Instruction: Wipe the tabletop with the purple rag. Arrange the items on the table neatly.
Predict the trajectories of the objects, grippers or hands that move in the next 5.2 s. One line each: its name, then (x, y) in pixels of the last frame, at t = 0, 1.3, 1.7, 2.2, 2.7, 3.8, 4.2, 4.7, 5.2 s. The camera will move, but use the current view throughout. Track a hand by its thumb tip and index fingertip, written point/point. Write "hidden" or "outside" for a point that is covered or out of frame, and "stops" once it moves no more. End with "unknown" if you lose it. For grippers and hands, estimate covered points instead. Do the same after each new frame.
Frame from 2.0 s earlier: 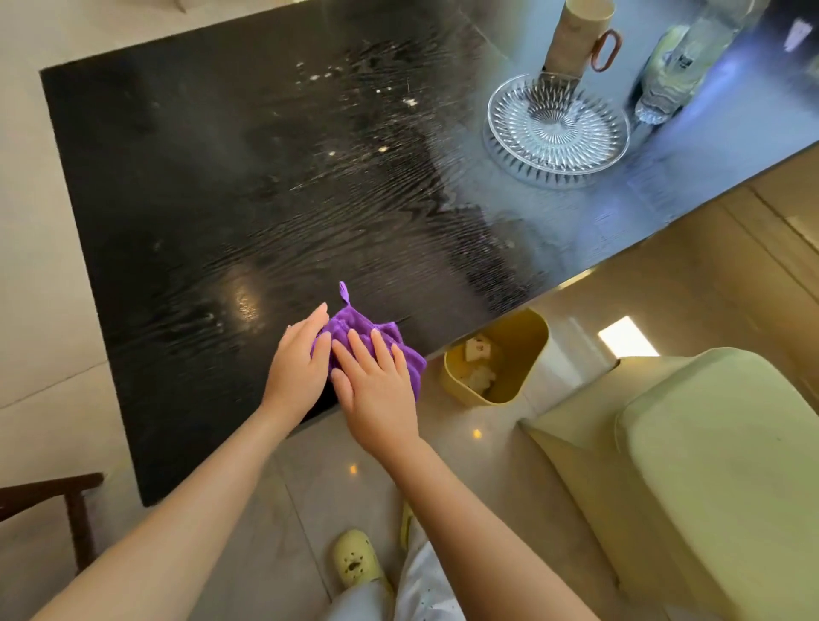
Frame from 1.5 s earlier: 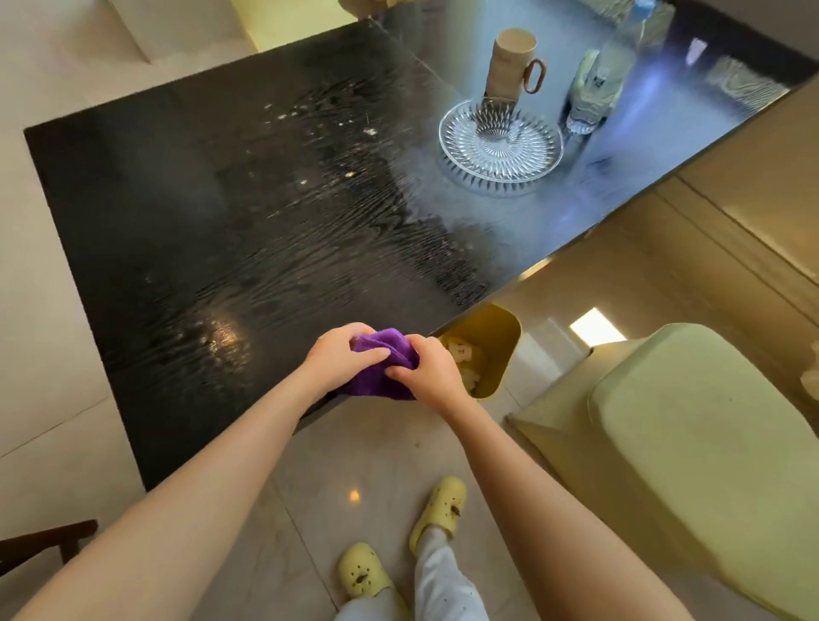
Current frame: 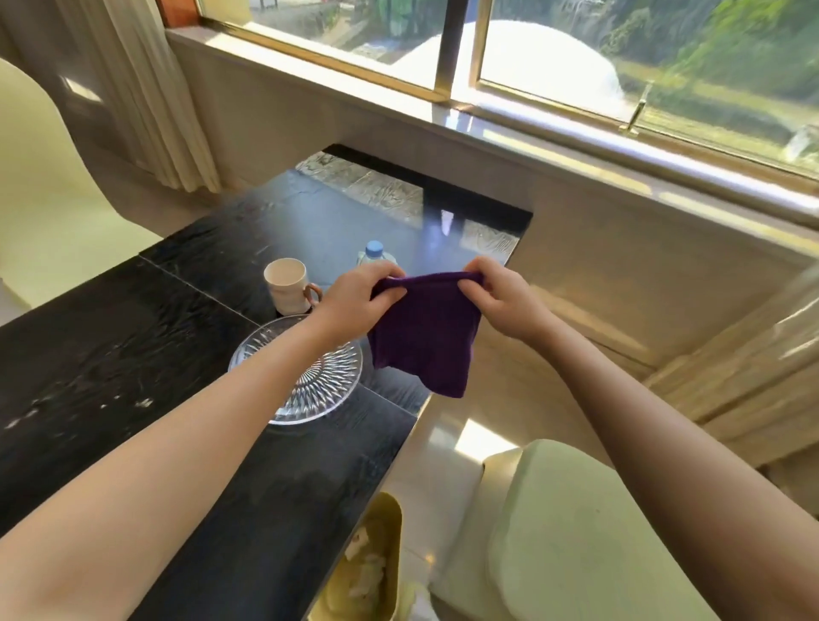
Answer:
purple rag: (426, 328) (419, 354) (421, 355) (429, 360) (424, 359) (412, 375) stops
clear patterned glass plate: (305, 374) (305, 374) (305, 374) (305, 374) (305, 374) (300, 367) (280, 378) (225, 410) (205, 445)
cream mug with orange handle: (289, 286) (289, 286) (289, 286) (289, 286) (289, 286) (289, 286) (289, 286) (286, 286) (238, 317)
left hand: (401, 289)/(405, 284) (403, 329)/(401, 313) (408, 363)/(388, 356) (409, 360)/(409, 358) (392, 362)/(390, 360) (254, 404)/(212, 398) (229, 406)/(229, 401) (164, 446)/(165, 440) (146, 504)/(145, 501)
right hand: (459, 280)/(460, 283) (448, 336)/(451, 342) (449, 345)/(452, 345) (455, 351)/(472, 349) (429, 377)/(430, 390) (349, 362)/(357, 350) (330, 336)/(346, 334) (299, 297)/(305, 306) (277, 316)/(278, 323)

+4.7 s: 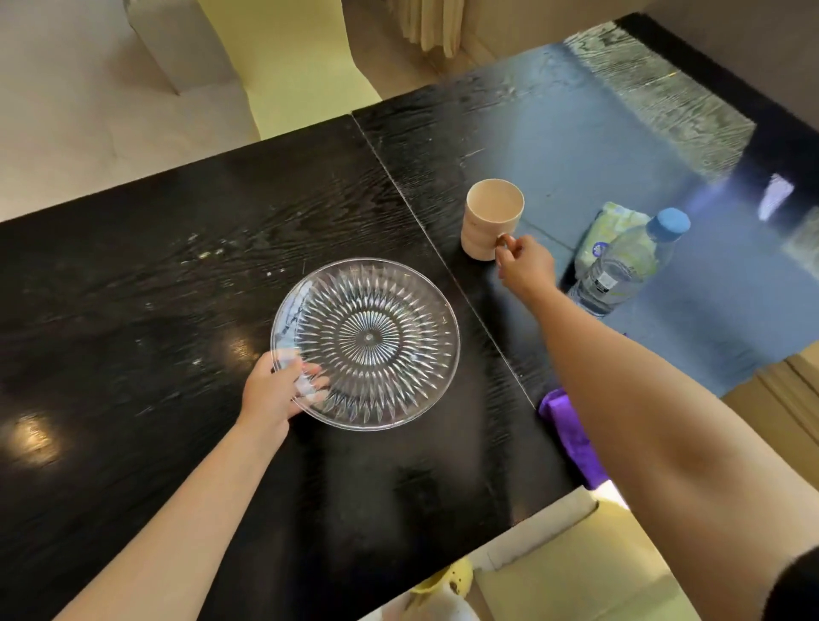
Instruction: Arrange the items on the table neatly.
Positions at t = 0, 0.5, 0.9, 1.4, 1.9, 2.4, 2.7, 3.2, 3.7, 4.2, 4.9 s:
clear patterned glass plate: (366, 343) (334, 376) (221, 423) (18, 484) (7, 486) (21, 480) (9, 485) outside stops
cream mug with orange handle: (490, 219) (420, 242) (301, 261) (142, 321) (127, 411) (133, 435) (139, 435) (131, 440) stops
water bottle with blue cap: (624, 266) (624, 266) (624, 266) (624, 266) (624, 266) (624, 266) (624, 266) (624, 266) (624, 266) (624, 266) (607, 273)
left hand: (298, 357)/(301, 350) (261, 414)/(263, 406) (132, 485)/(137, 475) outside outside outside outside outside (304, 300)/(311, 289) (599, 292)/(570, 241) (640, 282)/(613, 236)
right hand: (502, 242)/(503, 256) (467, 264)/(463, 273) (351, 281)/(345, 291) (179, 336)/(171, 340) (155, 419)/(149, 432) (157, 444)/(148, 454) (149, 450)/(167, 448) (214, 424)/(246, 398) (446, 314)/(459, 301) (700, 210)/(693, 198) (607, 286)/(621, 260)

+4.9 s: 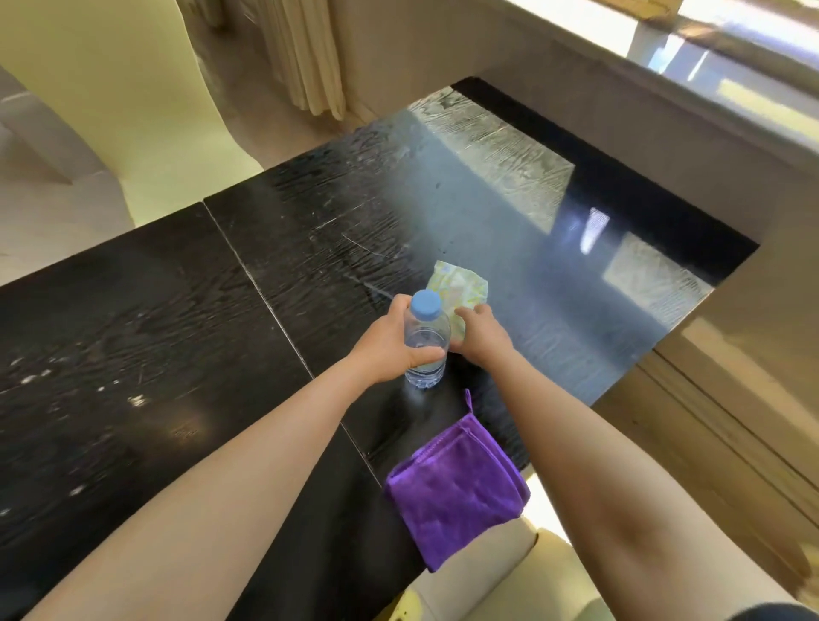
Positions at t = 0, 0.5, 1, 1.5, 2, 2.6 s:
water bottle with blue cap: (426, 338) (342, 344) outside outside outside outside
green tissue pack: (458, 294) (425, 300) (175, 343) (13, 457) (82, 493) (101, 497)
left hand: (440, 349)/(418, 305) (352, 351)/(323, 306) outside outside outside outside
right hand: (444, 343)/(459, 313) (440, 327)/(447, 317) (169, 391)/(178, 370) outside (37, 555)/(45, 539) (60, 574)/(78, 541)

